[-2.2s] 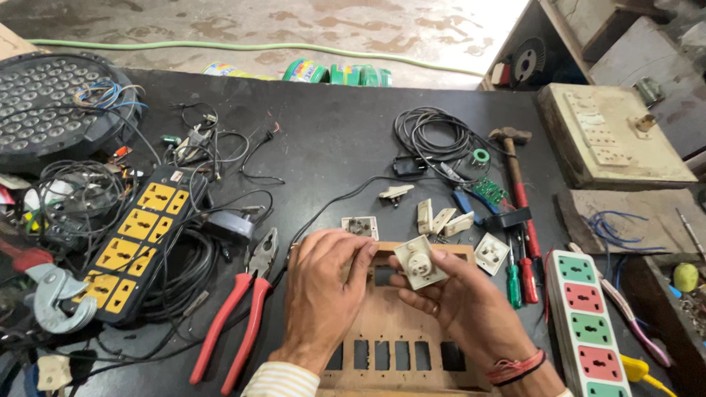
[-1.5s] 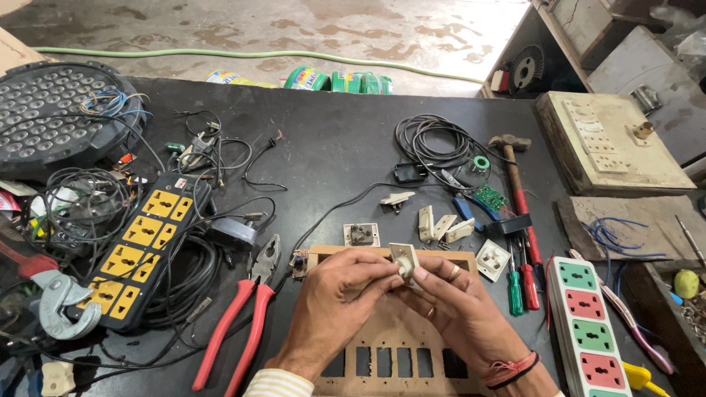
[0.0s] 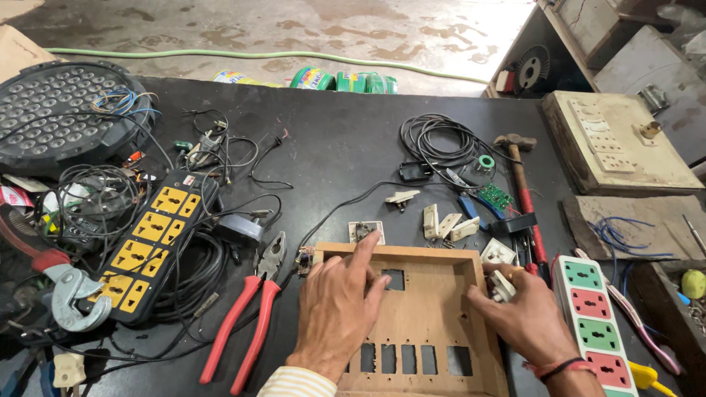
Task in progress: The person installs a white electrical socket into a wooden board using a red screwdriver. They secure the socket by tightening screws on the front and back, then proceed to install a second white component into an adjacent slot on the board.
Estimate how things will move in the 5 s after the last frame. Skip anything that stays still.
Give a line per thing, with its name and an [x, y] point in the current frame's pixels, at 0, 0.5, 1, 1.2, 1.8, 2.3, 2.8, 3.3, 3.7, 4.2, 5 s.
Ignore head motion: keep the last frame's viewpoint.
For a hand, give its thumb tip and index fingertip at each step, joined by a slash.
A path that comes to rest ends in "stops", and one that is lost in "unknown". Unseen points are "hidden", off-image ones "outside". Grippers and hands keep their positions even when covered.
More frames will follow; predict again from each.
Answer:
wooden switchboard box with cutouts: [404, 325] [433, 314] [385, 289] [344, 300] [372, 320] [384, 320] [388, 321] [389, 322] [394, 318] stops
white socket with round opening: [502, 287] [557, 273] [509, 379] [492, 374] [450, 363] [378, 302] [406, 277] [403, 281] [402, 272] [361, 308] [361, 302]
left hand: [385, 281]/[375, 237] [343, 227]/[321, 258] [268, 247]/[320, 217] [244, 218]/[321, 217] [325, 256]/[348, 263] [352, 260]/[325, 263] [357, 350]/[341, 256] [367, 301]/[326, 245] [339, 263]/[331, 266] [335, 251]/[328, 287] [348, 267]/[340, 273]
right hand: [471, 290]/[488, 268] [522, 266]/[526, 251] [448, 352]/[465, 310] [424, 377]/[430, 339] [454, 337]/[447, 303] [374, 304]/[372, 271] [420, 270]/[402, 252] [412, 271]/[396, 254] [402, 277]/[394, 252] [348, 338]/[364, 251] [366, 333]/[382, 256]

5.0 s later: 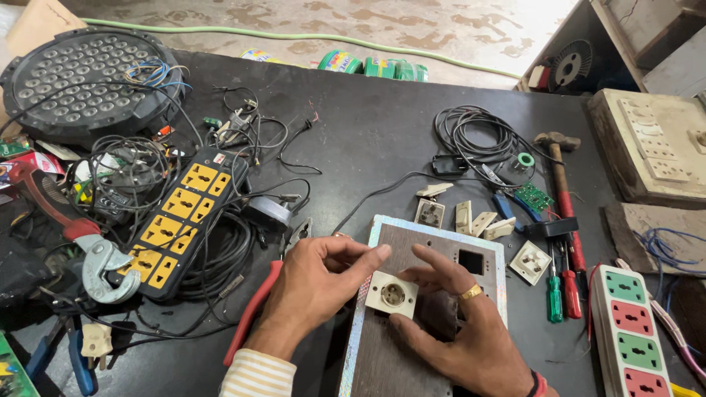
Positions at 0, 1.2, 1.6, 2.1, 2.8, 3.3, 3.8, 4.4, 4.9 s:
white socket with round opening: [393, 294] [444, 246] [471, 231] [438, 248] [420, 268] [418, 279] [418, 278] [429, 252] [440, 255]
left hand: [379, 257]/[369, 262] [375, 228]/[373, 217] [432, 290]/[386, 201] [395, 235]/[399, 218] [400, 265]/[401, 262] [400, 276]/[399, 274] [399, 277]/[397, 277] [417, 272]/[421, 256] [429, 281]/[430, 267]
right hand: [397, 326]/[417, 248] [457, 271]/[461, 255] [493, 246]/[492, 238] [465, 259]/[449, 240] [440, 277]/[431, 253] [442, 283]/[426, 262] [439, 281]/[425, 262] [433, 275]/[431, 264] [441, 273]/[439, 272]

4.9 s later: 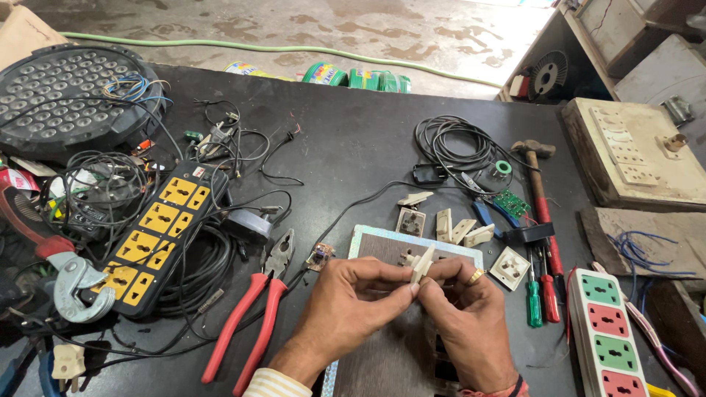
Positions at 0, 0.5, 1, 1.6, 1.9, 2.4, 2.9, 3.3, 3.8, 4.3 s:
white socket with round opening: [421, 266] [417, 262] [399, 261] [398, 281] [395, 294] [398, 287] [370, 314] stops
left hand: [410, 292]/[411, 278] [406, 286]/[407, 271] [377, 255]/[384, 245] [379, 263]/[388, 261] [333, 230]/[336, 235] [347, 240]/[342, 245] [350, 244]/[342, 250] [350, 244]/[340, 249] [361, 255]/[343, 253] [364, 258]/[342, 257]
right hand: [424, 283]/[421, 282] [424, 286]/[421, 283] [437, 277]/[444, 248] [391, 307]/[405, 257] [396, 323]/[395, 273] [398, 317]/[405, 268] [355, 345]/[380, 267] [368, 354]/[369, 280] [375, 353]/[377, 267] [377, 353]/[382, 262]

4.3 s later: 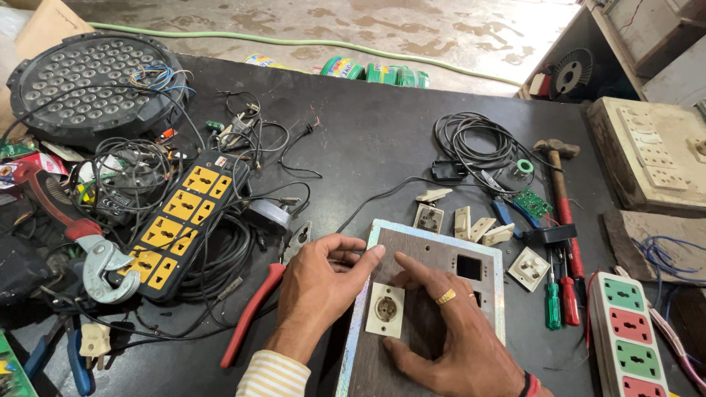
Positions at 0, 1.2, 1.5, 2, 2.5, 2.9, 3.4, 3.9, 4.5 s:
left hand: [382, 252]/[359, 251] [380, 263]/[349, 254] [381, 261]/[349, 252] [382, 262]/[352, 254] [379, 257]/[355, 251] [375, 341]/[383, 267] [374, 338]/[384, 276] stops
right hand: [394, 347]/[401, 256] [507, 281]/[511, 272] [500, 281]/[509, 275] [509, 272]/[520, 270] [488, 256]/[495, 253] [441, 284]/[437, 264] [402, 332]/[393, 320] [401, 334]/[387, 310] [398, 344]/[396, 330]

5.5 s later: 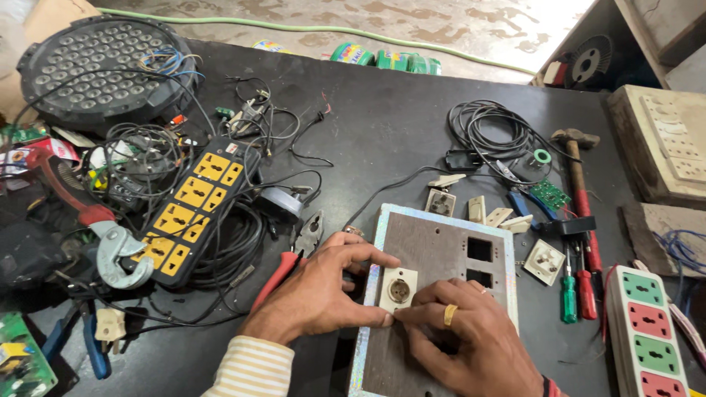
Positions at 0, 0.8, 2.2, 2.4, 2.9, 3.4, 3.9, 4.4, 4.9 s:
right hand: [414, 337]/[402, 319] [411, 333]/[403, 312] [407, 307]/[413, 298] [408, 305]/[411, 295] [409, 306]/[413, 294] [399, 310]/[412, 296] [397, 312]/[409, 298] [398, 309]/[409, 295] [504, 260]/[509, 248]

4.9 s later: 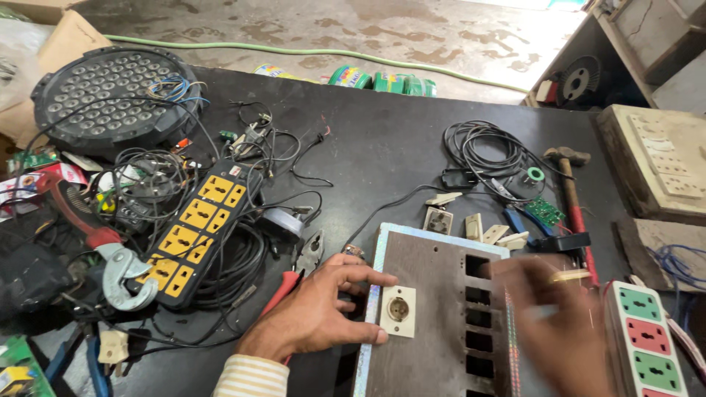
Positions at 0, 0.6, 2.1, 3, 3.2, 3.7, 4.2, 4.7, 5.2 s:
red screwdriver: [589, 300] [589, 300] [447, 312] [432, 314] [428, 315] [408, 310] [402, 310] [406, 312] hidden
left hand: [383, 343]/[396, 283] [386, 342]/[400, 284] [387, 340]/[398, 283] [390, 340]/[398, 283] [390, 339]/[398, 283] [389, 335]/[384, 272] [388, 336]/[392, 281] [388, 334]/[391, 277] [390, 338]/[395, 283]
right hand: [504, 274]/[509, 262] [591, 288]/[614, 284] [436, 317]/[459, 271] [427, 324]/[433, 279] [423, 325]/[425, 281] [409, 312]/[385, 270] [415, 322]/[387, 282] [417, 329]/[400, 284] [413, 328]/[405, 279]

